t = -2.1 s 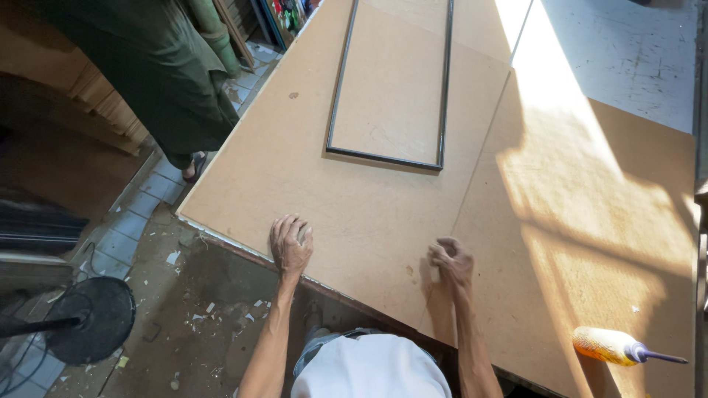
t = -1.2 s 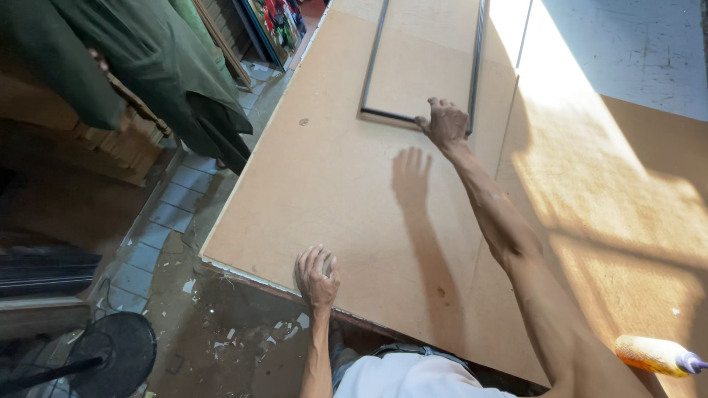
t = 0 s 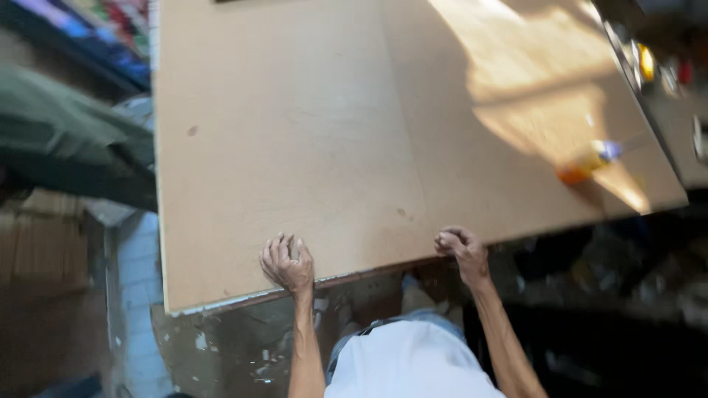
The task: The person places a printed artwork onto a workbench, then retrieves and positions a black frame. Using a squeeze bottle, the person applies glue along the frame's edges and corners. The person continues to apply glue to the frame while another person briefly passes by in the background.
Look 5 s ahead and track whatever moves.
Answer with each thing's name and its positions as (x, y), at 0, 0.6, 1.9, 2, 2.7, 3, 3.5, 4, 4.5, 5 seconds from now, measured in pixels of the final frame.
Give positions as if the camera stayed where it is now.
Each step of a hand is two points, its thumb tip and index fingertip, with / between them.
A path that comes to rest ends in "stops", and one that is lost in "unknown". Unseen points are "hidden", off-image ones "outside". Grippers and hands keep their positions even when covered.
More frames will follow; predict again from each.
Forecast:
long empty black frame: hidden hidden (527, 377) (532, 380) (480, 256) (391, 174) (406, 169) (411, 177) (411, 163) (420, 172)
yellow glue bottle with purple nozzle: (586, 164) (586, 164) (586, 164) (586, 164) (586, 164) (586, 164) (586, 164) (569, 142) (474, 119) (411, 161)
left hand: (296, 242)/(290, 238) (380, 295)/(375, 293) (555, 384)/(548, 379) (575, 397)/(569, 378) (366, 289)/(396, 251) (207, 176)/(213, 165) (310, 248)/(294, 228) (309, 250)/(289, 241) (311, 239)/(290, 233) (310, 239)/(288, 233)
right hand: (444, 235)/(440, 233) outside/(520, 397) (547, 396)/(535, 386) outside/(516, 397) (502, 296)/(495, 287) (526, 256)/(523, 248) (592, 194)/(537, 179) (587, 147)/(572, 134) (491, 124)/(471, 114) (426, 156)/(402, 155)

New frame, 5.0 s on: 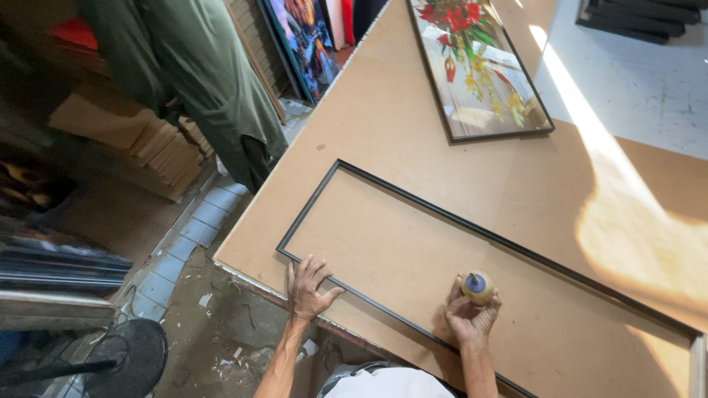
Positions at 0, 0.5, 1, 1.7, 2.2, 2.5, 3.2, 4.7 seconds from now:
yellow glue bottle with purple nozzle: (478, 289) (470, 288) (470, 288) (465, 287) stops
right hand: (496, 292)/(474, 276) (489, 290)/(467, 278) (491, 290)/(461, 278) stops

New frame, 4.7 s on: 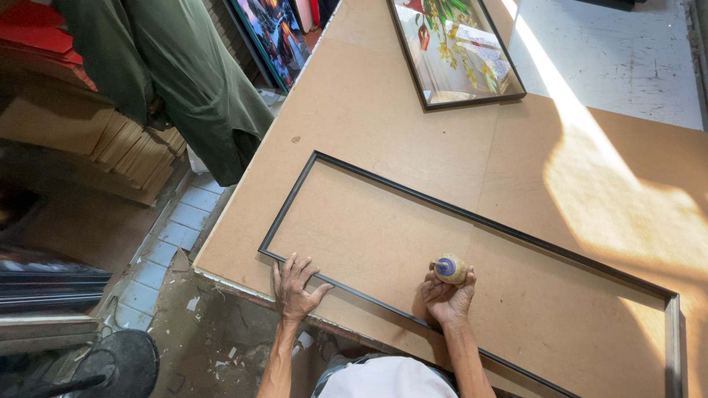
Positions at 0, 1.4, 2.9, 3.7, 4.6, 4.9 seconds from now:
yellow glue bottle with purple nozzle: (449, 269) (447, 268) (445, 266) (341, 231) (298, 222) (380, 224)
left hand: (333, 289)/(317, 271) (330, 289)/(316, 271) (335, 287)/(319, 270) (312, 266)/(267, 255) (297, 261)/(254, 251) (140, 169)/(160, 148)
right hand: (474, 268)/(443, 262) (471, 267)/(443, 263) (471, 263)/(444, 257) (362, 239)/(359, 221) (327, 229)/(322, 218) (405, 220)/(401, 211)

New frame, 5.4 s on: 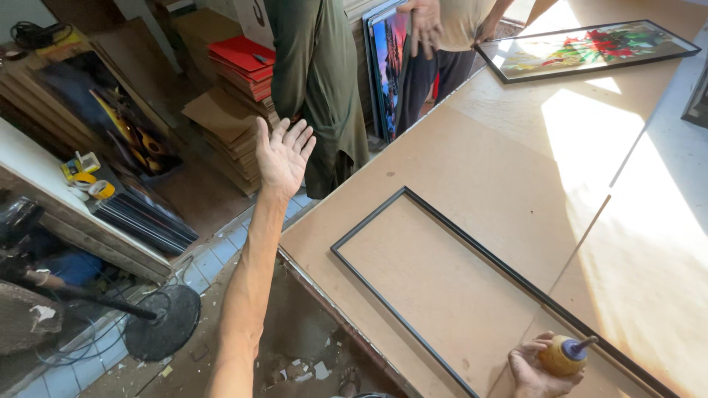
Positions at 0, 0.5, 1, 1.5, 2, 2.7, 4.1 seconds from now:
yellow glue bottle with purple nozzle: (564, 355) (563, 358) (563, 358) (563, 358) (563, 358) (563, 358) (496, 338)
left hand: (256, 122)/(288, 118) (321, 222)/(327, 224) (346, 222)/(338, 232) (352, 192)/(339, 152) (345, 275)/(317, 236) (347, 266)/(317, 250) (344, 257)/(321, 245)
right hand: (590, 366)/(556, 334) (450, 286)/(437, 276) (440, 218)/(441, 228) (412, 182)/(447, 155) (477, 320)/(485, 305) (589, 389)/(533, 345) (515, 344)/(494, 326)

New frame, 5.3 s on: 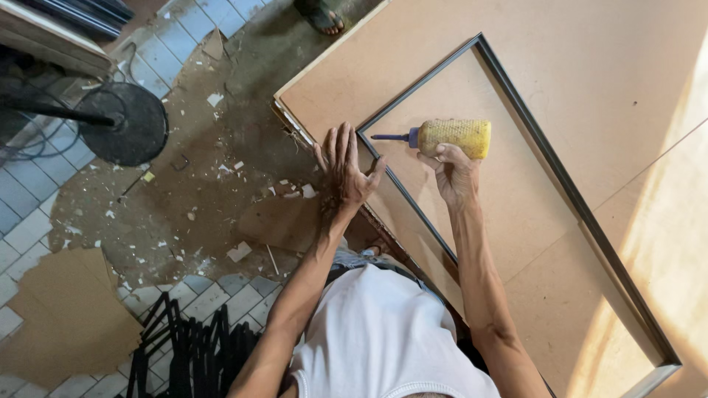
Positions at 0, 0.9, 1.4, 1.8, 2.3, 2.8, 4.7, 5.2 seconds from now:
yellow glue bottle with purple nozzle: (450, 138) (436, 134) (512, 77) (541, 53) (557, 149) (661, 323) outside (564, 341)
left hand: (384, 159)/(350, 128) (386, 165)/(353, 136) (384, 167)/(353, 141) (384, 167)/(353, 141) (376, 161)/(343, 130) (355, 146)/(322, 112) unknown
right hand: (441, 147)/(443, 134) (421, 158)/(443, 125) (492, 94)/(505, 79) (508, 63)/(540, 44) (516, 137)/(559, 126) (614, 288)/(645, 296) outside (533, 346)/(548, 326)

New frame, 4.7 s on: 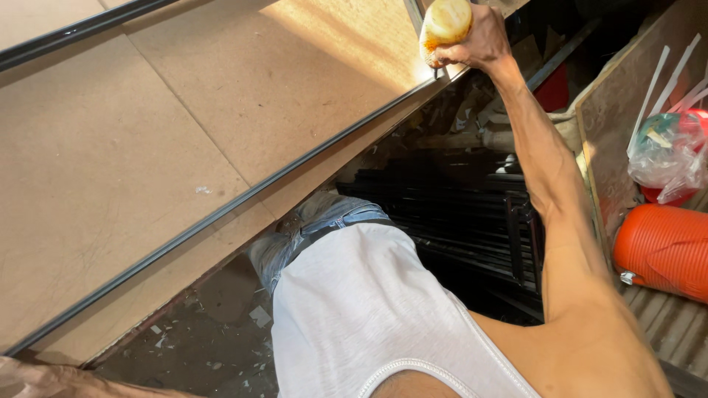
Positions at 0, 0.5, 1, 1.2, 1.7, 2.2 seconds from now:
yellow glue bottle with purple nozzle: (445, 29) (302, 86) outside outside (200, 132) (404, 51)
right hand: (433, 55)/(446, 7) (314, 113)/(292, 84) outside outside (209, 153)/(185, 123) (401, 58)/(397, 46)

